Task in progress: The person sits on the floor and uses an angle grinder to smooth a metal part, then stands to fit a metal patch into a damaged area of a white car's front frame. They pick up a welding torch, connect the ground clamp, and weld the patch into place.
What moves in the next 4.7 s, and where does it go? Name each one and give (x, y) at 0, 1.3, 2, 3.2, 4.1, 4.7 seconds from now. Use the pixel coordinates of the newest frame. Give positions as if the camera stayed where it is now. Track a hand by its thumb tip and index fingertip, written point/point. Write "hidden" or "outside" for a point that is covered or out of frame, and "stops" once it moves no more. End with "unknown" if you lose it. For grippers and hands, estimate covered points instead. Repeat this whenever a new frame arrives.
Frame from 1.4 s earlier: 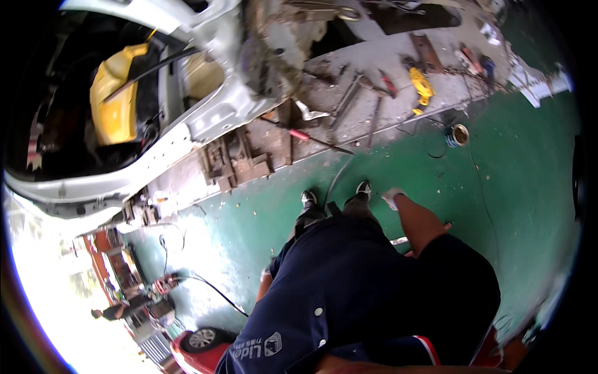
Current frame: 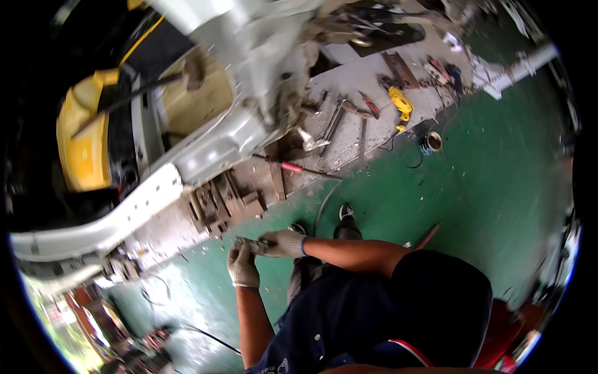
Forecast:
welding torch with red and black handle: (284, 165) (285, 200) (300, 236) (309, 241) (329, 187) (345, 185)
speckled metal patch strip: (252, 245) (383, 78) (313, 33) (300, 22) (307, 222) (366, 208)
left hand: (246, 244)/(244, 242) (367, 32)/(387, 37) outside/(339, 5) outside (305, 216)/(309, 207) (377, 207)/(372, 202)
right hand: (260, 253)/(260, 241) (305, 205)/(306, 200) (309, 254)/(315, 241) (322, 257)/(324, 245) (328, 216)/(338, 194) (365, 221)/(359, 192)

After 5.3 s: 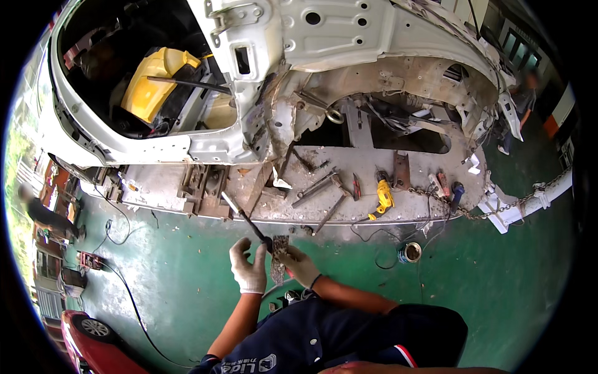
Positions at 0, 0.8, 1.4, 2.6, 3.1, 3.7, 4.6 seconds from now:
welding torch with red and black handle: (262, 237) (224, 297) (244, 327) (256, 320) (256, 316) (253, 314) (250, 313)
speckled metal patch strip: (278, 258) (304, 141) (284, 89) stops
left hand: (267, 249)/(248, 240) (245, 287)/(250, 292) (257, 309)/(265, 312) (270, 303)/(277, 307) (272, 299)/(278, 303) (270, 297)/(277, 301) (269, 297)/(274, 295)
right hand: (280, 256)/(277, 251) (307, 146)/(307, 151) (287, 89)/(289, 92) (283, 86)/(286, 87) (283, 85)/(287, 94) (282, 87)/(285, 90) (280, 91)/(286, 101)

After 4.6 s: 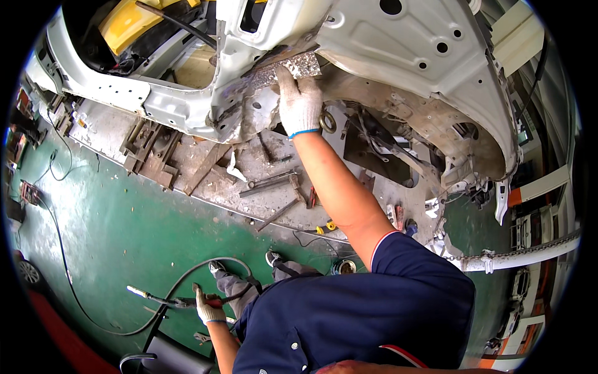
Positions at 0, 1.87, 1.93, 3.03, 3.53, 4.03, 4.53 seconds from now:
welding torch with red and black handle: (174, 303) (222, 204) (224, 202) (218, 172) (215, 177) (217, 173) (219, 169)
left hand: (196, 289)/(201, 288) (236, 234)/(219, 212) (238, 231)/(222, 208) (224, 201)/(216, 188) (224, 208)/(216, 193) (226, 205)/(218, 190) (225, 200)/(216, 192)
right hand: (279, 71)/(281, 85) (276, 71)/(279, 80) (276, 72)/(280, 83) (275, 70)/(278, 72) stops

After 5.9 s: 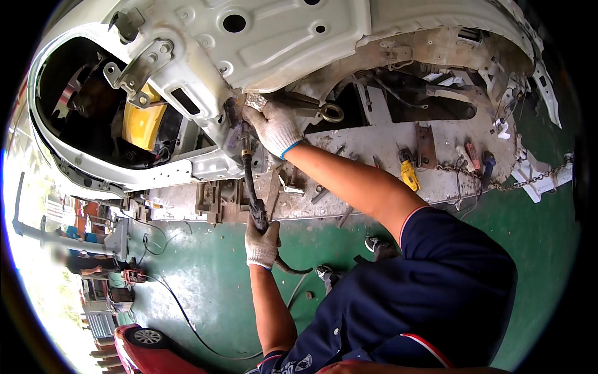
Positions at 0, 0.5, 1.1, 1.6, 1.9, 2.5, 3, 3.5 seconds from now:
welding torch with red and black handle: (254, 201) (256, 200) (258, 201) (258, 200) (257, 211) (255, 235) (257, 244) (263, 226)
left hand: (276, 223)/(268, 214) (275, 221)/(268, 214) (275, 221)/(267, 221) (275, 222)/(266, 217) (276, 232)/(268, 228) (278, 252)/(266, 236) (282, 261)/(270, 246) (284, 243)/(272, 227)

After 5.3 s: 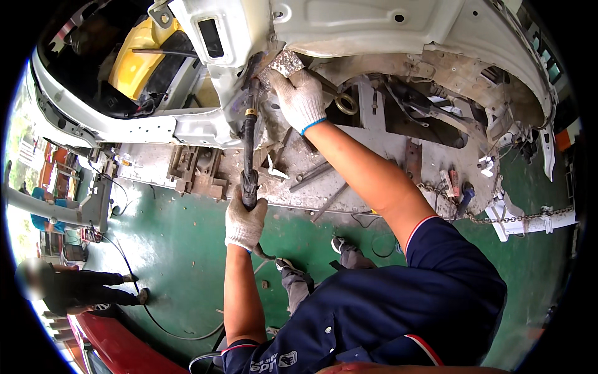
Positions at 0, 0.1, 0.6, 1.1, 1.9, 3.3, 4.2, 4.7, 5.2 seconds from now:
welding torch with red and black handle: (249, 173) (248, 172) (249, 171) (244, 209) (243, 171) (249, 164) (232, 199) (233, 212) (220, 238)
speckled metal patch strip: (282, 66) (282, 65) (289, 64) (282, 66) (283, 66) (271, 75) (273, 71) (276, 71) (267, 80)
left hand: (261, 201)/(253, 197) (261, 201)/(253, 197) (260, 200)/(252, 193) (260, 234)/(250, 215) (258, 201)/(252, 185) (259, 195)/(249, 186) (249, 228)/(242, 209) (253, 239)/(244, 218) (243, 262)/(230, 244)
right hand: (270, 75)/(274, 73) (271, 74)/(275, 69) (272, 72)/(273, 73) (271, 75)/(272, 72) (272, 72)/(274, 72) (283, 69)/(284, 66) (275, 72)/(275, 73) (276, 72)/(278, 70) (286, 90)/(291, 84)

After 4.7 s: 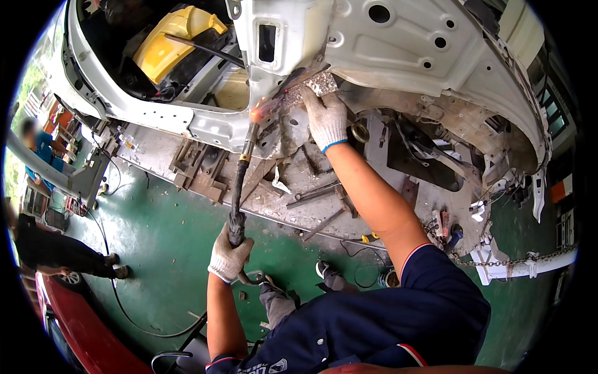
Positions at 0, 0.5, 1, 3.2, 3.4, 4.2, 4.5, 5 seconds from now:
welding torch with red and black handle: (235, 213) (216, 237) (221, 264) (273, 267) (278, 263) (258, 279) (251, 286) (238, 293)
left hand: (250, 243)/(244, 221) (235, 264)/(224, 245) (239, 266)/(232, 263) (186, 313)/(187, 315) (184, 294)/(187, 297) (166, 279)/(163, 277) (164, 236)/(164, 239) (187, 25)/(191, 9)
right hand: (304, 89)/(304, 88) (309, 109)/(313, 104) (263, 292)/(257, 272) (284, 287)/(289, 282) (288, 290)/(293, 284) (272, 294)/(275, 294) (262, 305)/(268, 304) (247, 312)/(256, 311)

